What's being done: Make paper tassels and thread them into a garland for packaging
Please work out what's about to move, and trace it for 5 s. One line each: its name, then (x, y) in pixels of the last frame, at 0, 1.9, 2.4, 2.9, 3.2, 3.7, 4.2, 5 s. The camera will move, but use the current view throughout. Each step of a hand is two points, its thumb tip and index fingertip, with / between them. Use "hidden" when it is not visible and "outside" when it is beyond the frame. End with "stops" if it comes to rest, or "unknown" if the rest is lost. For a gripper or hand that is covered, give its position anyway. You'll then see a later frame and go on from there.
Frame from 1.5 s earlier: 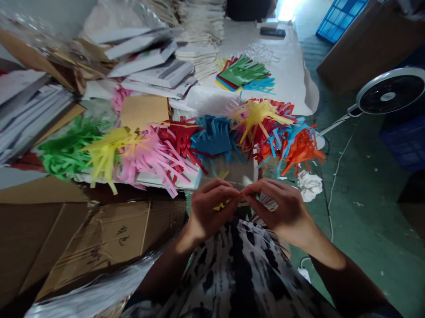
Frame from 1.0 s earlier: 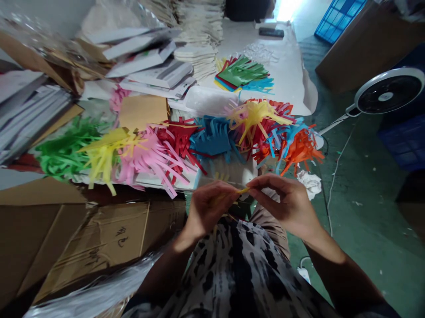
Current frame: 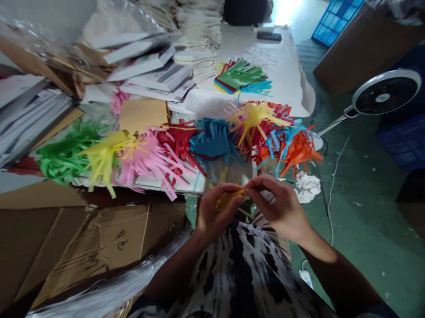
yellow paper tassel: (226, 199) (230, 212) (237, 145) (242, 109) stops
stack of green fringed tissue sheets: (66, 152) (66, 152) (66, 152) (68, 147) (70, 148) (60, 154) (60, 158) (58, 162)
left hand: (242, 196)/(241, 194) (232, 193)/(241, 199) (76, 175)/(91, 173) (54, 149)/(59, 150) (67, 158)/(76, 158) (45, 168)/(50, 166) (64, 166)/(65, 161) (75, 167)/(75, 161)
right hand: (246, 190)/(245, 192) (239, 182)/(233, 183) unknown

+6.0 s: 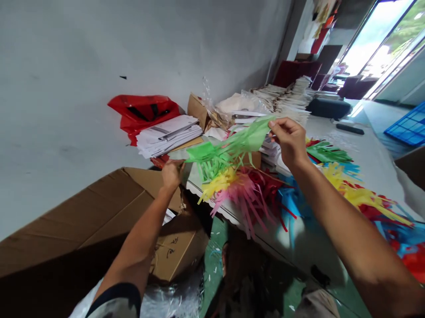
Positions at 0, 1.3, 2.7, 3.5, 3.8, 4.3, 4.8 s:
green fringed tissue paper: (246, 141) outside (335, 263) (325, 257) (333, 260) (338, 259) (331, 256)
stack of green fringed tissue sheets: (207, 161) (197, 168) stops
left hand: (185, 164)/(186, 163) outside (328, 284)/(337, 280) (308, 245)/(299, 245) (323, 253)/(335, 255) (310, 266)/(334, 274) (309, 248)/(318, 252)
right hand: (269, 121)/(271, 126) outside (356, 309)/(341, 278) (349, 265)/(349, 268) (351, 265)/(352, 266) (363, 301)/(342, 279) (360, 284)/(350, 282)

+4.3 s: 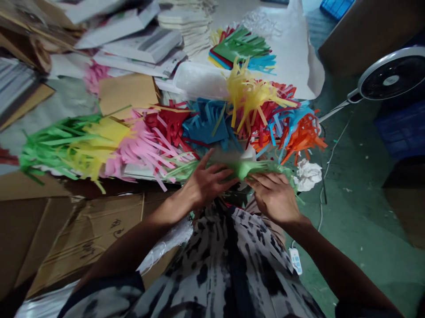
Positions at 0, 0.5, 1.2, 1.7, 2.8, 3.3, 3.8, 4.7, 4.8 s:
green fringed tissue paper: (242, 169) (231, 171) (238, 172) (236, 170) (224, 170) (241, 173) (236, 170) (237, 169) (243, 169)
left hand: (223, 184)/(238, 182) (205, 177)/(214, 177) (226, 172)/(225, 174) (223, 167)/(219, 168) (194, 172)/(204, 178) (235, 173)/(236, 174) (223, 166)/(219, 168) (218, 171)/(224, 172) (233, 174)/(235, 174)
right hand: (255, 189)/(243, 182) (255, 178)/(250, 180) (253, 173)/(253, 173) (251, 167)/(254, 166) (253, 177)/(246, 176) (249, 175)/(246, 171) (254, 168)/(256, 170) (259, 175)/(251, 174) (258, 174)/(251, 174)

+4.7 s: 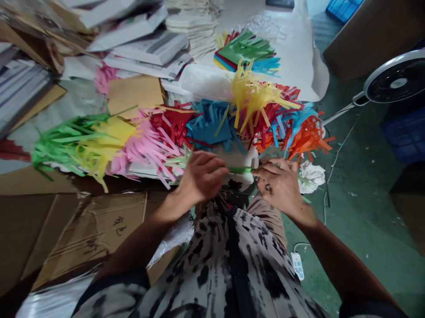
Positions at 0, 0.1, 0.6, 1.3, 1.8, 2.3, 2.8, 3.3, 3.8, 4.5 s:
green fringed tissue paper: (239, 170) (245, 169) (243, 169) (240, 168) (239, 169) (239, 164) (230, 166) (216, 174) (171, 153) (183, 167)
left hand: (220, 171)/(226, 172) (235, 174)/(236, 174) (239, 171)/(237, 170) (232, 166)/(227, 166) (223, 171)/(234, 169) (233, 167)/(230, 172) (237, 165)/(232, 168) (220, 155)/(215, 157) (156, 114)/(157, 123) (186, 132)/(189, 134)
right hand: (261, 176)/(253, 175) (259, 175)/(253, 174) (248, 169)/(248, 170) (250, 166)/(253, 169) (253, 172)/(244, 169) (240, 163)/(241, 169) (245, 156)/(239, 161) (220, 143)/(220, 148) (206, 88)/(204, 87) (190, 95)/(196, 97)

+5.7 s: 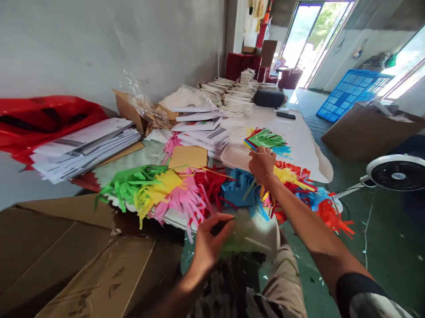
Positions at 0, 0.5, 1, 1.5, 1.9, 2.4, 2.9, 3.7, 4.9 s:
green fringed tissue paper: (234, 243) (224, 234) (229, 233) (243, 228) (249, 230) (258, 237) (262, 245) (267, 243) (274, 217)
left hand: (237, 222)/(235, 223) (226, 214)/(226, 217) (235, 207)/(235, 209) (259, 220)/(261, 221) (267, 226)/(268, 227) (277, 236)/(279, 230) (282, 240)/(285, 242) (283, 239)/(282, 240) (255, 247)/(255, 247)
right hand: (252, 158)/(248, 156) (236, 158)/(236, 159) (241, 189)/(241, 189) (261, 220)/(261, 220) (276, 221)/(277, 224) (282, 227)/(284, 233) (282, 237)/(283, 239) (294, 239)/(289, 239) unknown

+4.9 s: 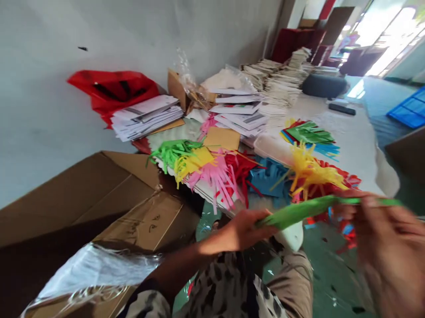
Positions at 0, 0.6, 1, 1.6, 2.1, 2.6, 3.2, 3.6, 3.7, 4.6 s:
green fringed tissue paper: (305, 210) (323, 163) (322, 171) stops
stack of green fringed tissue sheets: (173, 153) (173, 153) (174, 142) (180, 147) (174, 150) (177, 150) (168, 138) (161, 138) (158, 132) (138, 114)
green fringed tissue paper: hidden hidden hidden hidden hidden hidden (206, 133) (201, 146) (197, 147) (218, 153)
left hand: (277, 231)/(276, 232) (171, 146)/(161, 147) (169, 131)/(165, 128) (183, 141)/(182, 140) (177, 144)/(176, 143) (176, 145)/(179, 147) (156, 130)/(155, 133) (150, 123)/(149, 128) (156, 120)/(155, 124) (121, 96)/(121, 101)

